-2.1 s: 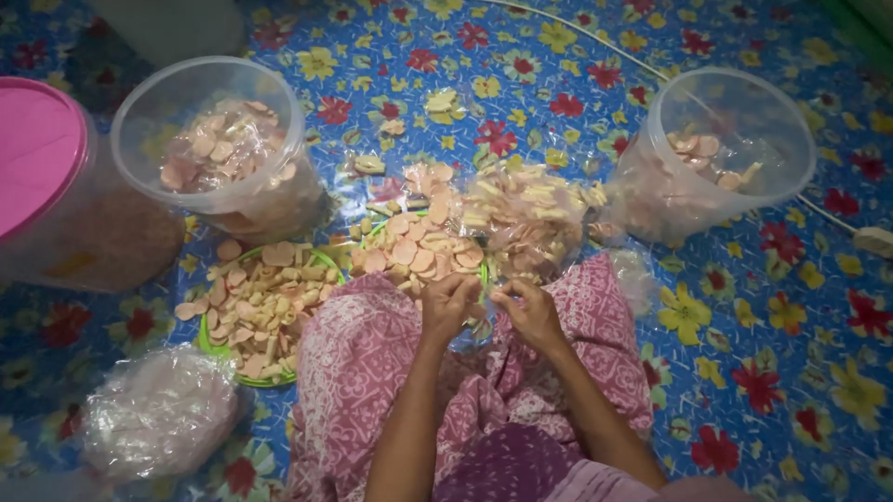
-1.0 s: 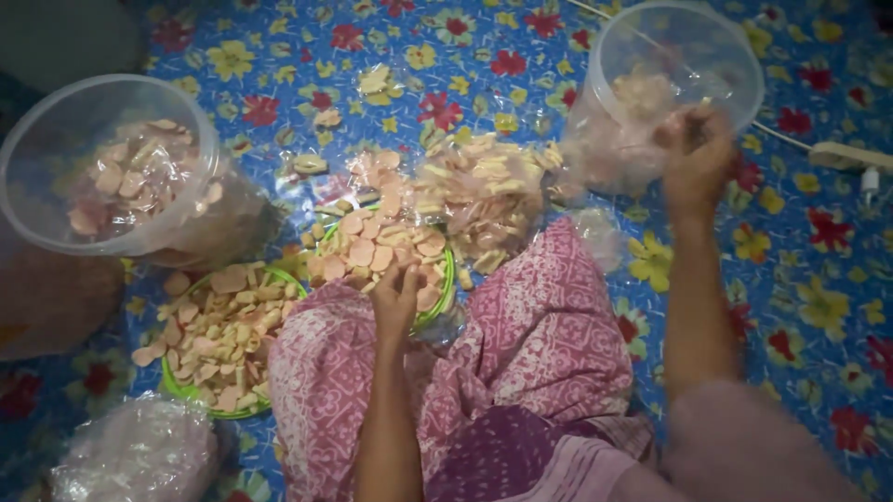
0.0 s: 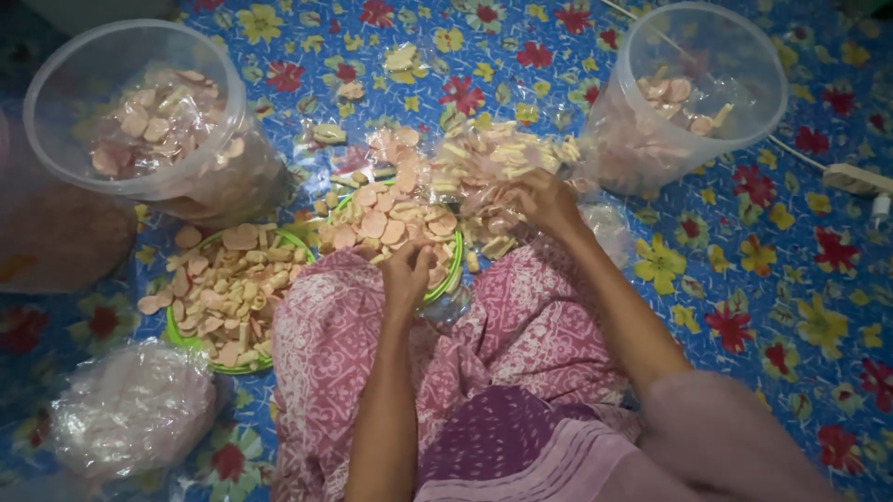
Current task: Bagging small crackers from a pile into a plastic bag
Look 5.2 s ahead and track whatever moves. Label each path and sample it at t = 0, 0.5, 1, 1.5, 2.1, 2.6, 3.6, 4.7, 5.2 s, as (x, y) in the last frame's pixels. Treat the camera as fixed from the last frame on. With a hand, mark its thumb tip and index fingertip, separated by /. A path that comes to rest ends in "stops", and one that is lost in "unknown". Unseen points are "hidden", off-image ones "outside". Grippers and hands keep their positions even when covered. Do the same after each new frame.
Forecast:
small clear cracker packet: hidden (475, 167) (471, 166) (450, 207) (441, 270) (451, 282) (446, 274) (665, 92) hidden
left hand: (428, 248)/(433, 241) (422, 244)/(429, 236) (415, 240)/(421, 233) (419, 231)/(398, 210) (433, 245)/(428, 242) (456, 264)/(455, 263) (440, 246)/(437, 256) (428, 262)/(427, 238) (445, 257)/(436, 234)
right hand: (516, 194)/(512, 186) (479, 189)/(479, 170) (493, 164)/(490, 159) (468, 206)/(467, 204) (465, 273)/(468, 269) (465, 267)/(463, 261) (469, 257)/(475, 262) (714, 106)/(712, 97) (568, 201)/(575, 187)

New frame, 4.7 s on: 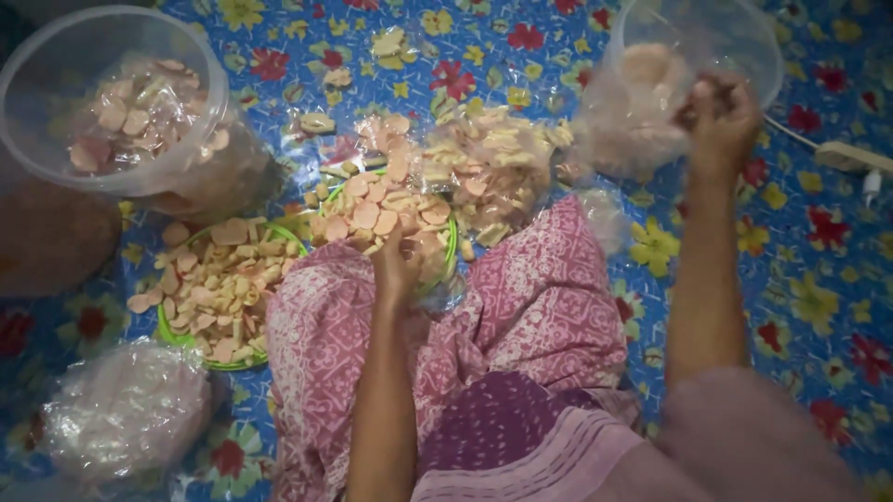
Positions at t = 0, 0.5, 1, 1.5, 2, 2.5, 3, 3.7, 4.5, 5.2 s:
small clear cracker packet: hidden (440, 249) (441, 253) (450, 244) (443, 249) (484, 189) hidden hidden hidden hidden
small clear cracker packet: hidden hidden hidden hidden hidden hidden hidden (478, 215) (488, 221) (458, 237)
left hand: (419, 252)/(417, 227) (435, 246)/(426, 223) (432, 243)/(418, 215) (440, 244)/(424, 215) (420, 233)/(407, 208) (410, 248)/(399, 228) (411, 242)/(405, 225) (408, 236)/(403, 224) (423, 241)/(419, 230) (450, 247)/(448, 242)
right hand: (702, 85)/(700, 76) (557, 186)/(565, 172) (452, 238)/(454, 229) (468, 223)/(468, 220) (463, 250)/(464, 236) (503, 178)/(505, 167) (474, 210)/(478, 192) (484, 216)/(478, 196) (510, 204)/(510, 203) (471, 256)/(472, 229)

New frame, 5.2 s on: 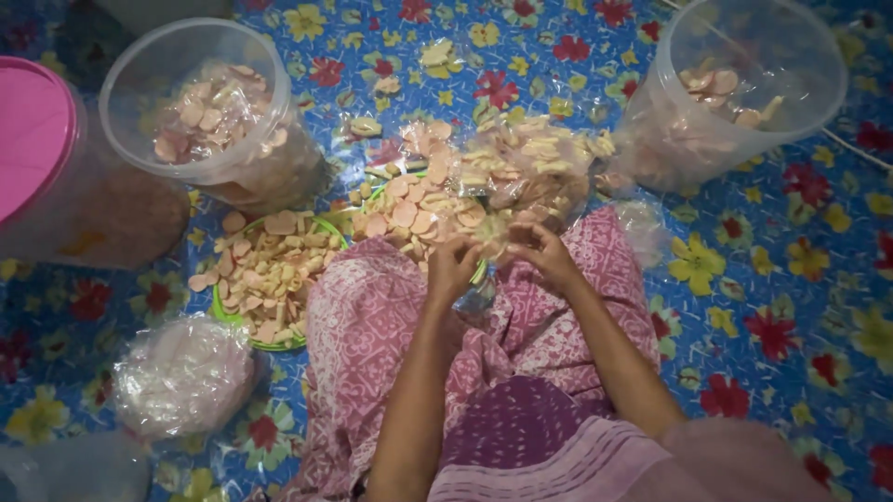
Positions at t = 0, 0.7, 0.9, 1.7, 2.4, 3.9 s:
small clear cracker packet: (493, 237) (490, 276) (489, 274) (486, 255) (734, 77) hidden
left hand: (484, 246)/(482, 242) (494, 262)/(490, 263) (491, 259)/(484, 263) (475, 228)/(476, 235) (464, 237)/(469, 234) (452, 221)/(450, 215)
right hand: (504, 255)/(507, 230) (499, 258)/(499, 255) (500, 256)/(503, 257) (507, 237)/(508, 238) (794, 68)/(793, 56) (539, 153)/(546, 159)

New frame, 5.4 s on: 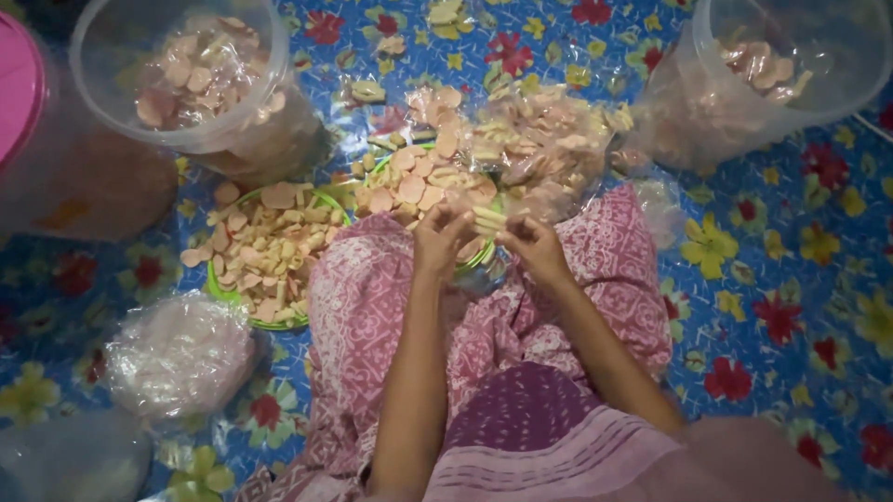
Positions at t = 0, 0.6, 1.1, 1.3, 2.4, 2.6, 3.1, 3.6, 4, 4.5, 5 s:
small clear cracker packet: (486, 223) (489, 242) (494, 237) (493, 234) (846, 47) (762, 59) hidden hidden hidden hidden hidden
small clear cracker packet: hidden hidden hidden hidden hidden hidden (534, 209) (522, 211) (507, 225) (497, 257) (494, 255)
left hand: (472, 214)/(461, 206) (498, 224)/(494, 215) (482, 211)/(483, 213) (481, 211)/(485, 223) (462, 217)/(470, 210) (462, 217)/(470, 212) (463, 216)/(468, 208) (475, 218)/(476, 206) (497, 226)/(487, 202) (508, 236)/(506, 229) (498, 231)/(492, 234)
right hand: (492, 235)/(501, 229) (496, 230)/(498, 226) (495, 234)/(500, 234) (499, 233)/(502, 233) (874, 54)/(871, 42) (782, 103)/(784, 86) (553, 214)/(556, 201) (536, 220)/(539, 215) (526, 227)/(526, 227) (510, 238)/(513, 235) (510, 246)/(518, 245)

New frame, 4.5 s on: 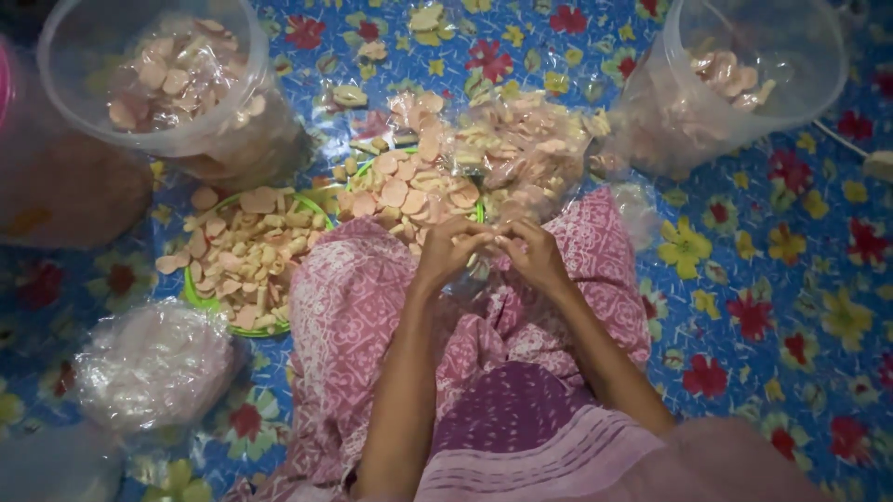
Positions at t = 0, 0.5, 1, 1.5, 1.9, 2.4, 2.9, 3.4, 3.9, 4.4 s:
small clear cracker packet: (483, 259) (480, 258) (485, 257) (626, 160) (751, 42) hidden hidden hidden hidden hidden
left hand: (494, 238)/(491, 231) (484, 233)/(478, 237) (482, 228)/(479, 242) (457, 217)/(462, 211) (457, 215)/(465, 211) (452, 218)/(457, 210) (452, 219)/(455, 213) (445, 220)/(449, 214) (455, 224)/(457, 217) (490, 225)/(478, 197)
right hand: (496, 240)/(498, 238) (496, 248)/(504, 247) (501, 246)/(509, 248) (654, 157)/(653, 150) (777, 21)/(781, 12) (598, 151)/(602, 143) (534, 217)/(540, 191) (532, 217)/(532, 198) (542, 199)/(543, 195) (541, 206)/(539, 204)

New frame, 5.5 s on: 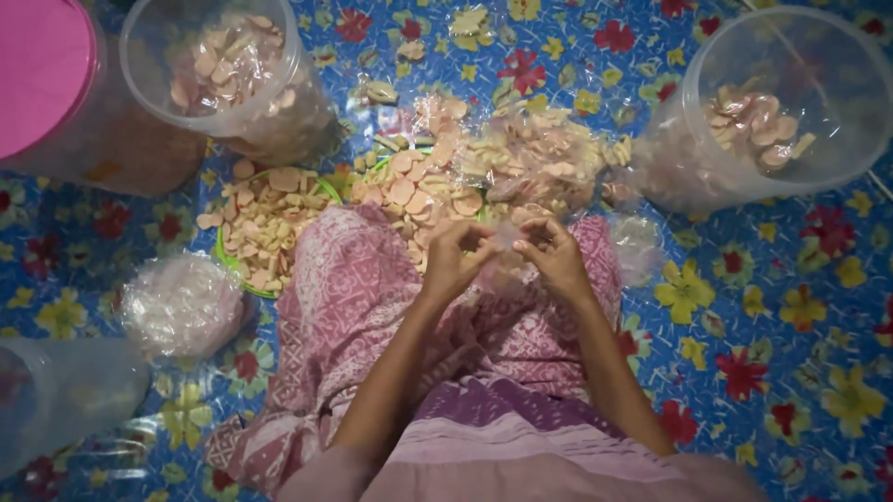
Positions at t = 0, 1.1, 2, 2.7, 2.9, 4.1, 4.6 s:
small clear cracker packet: (504, 262) (462, 239) (468, 269) (461, 223) (471, 218) hidden hidden
pale cracker stick: hidden (462, 298) (462, 298) (462, 298) (462, 298) hidden (492, 260)
left hand: (491, 239)/(493, 231) (436, 223)/(436, 219) (472, 260)/(469, 250) (455, 231)/(455, 217) (475, 207)/(472, 193) (498, 260)/(493, 260) (496, 265)/(483, 263)
right hand: (514, 245)/(524, 227) (478, 259)/(485, 240) (490, 253)/(494, 229) (514, 252)/(515, 247) (512, 249)/(513, 246) (506, 254)/(513, 253) (514, 254)/(521, 254)

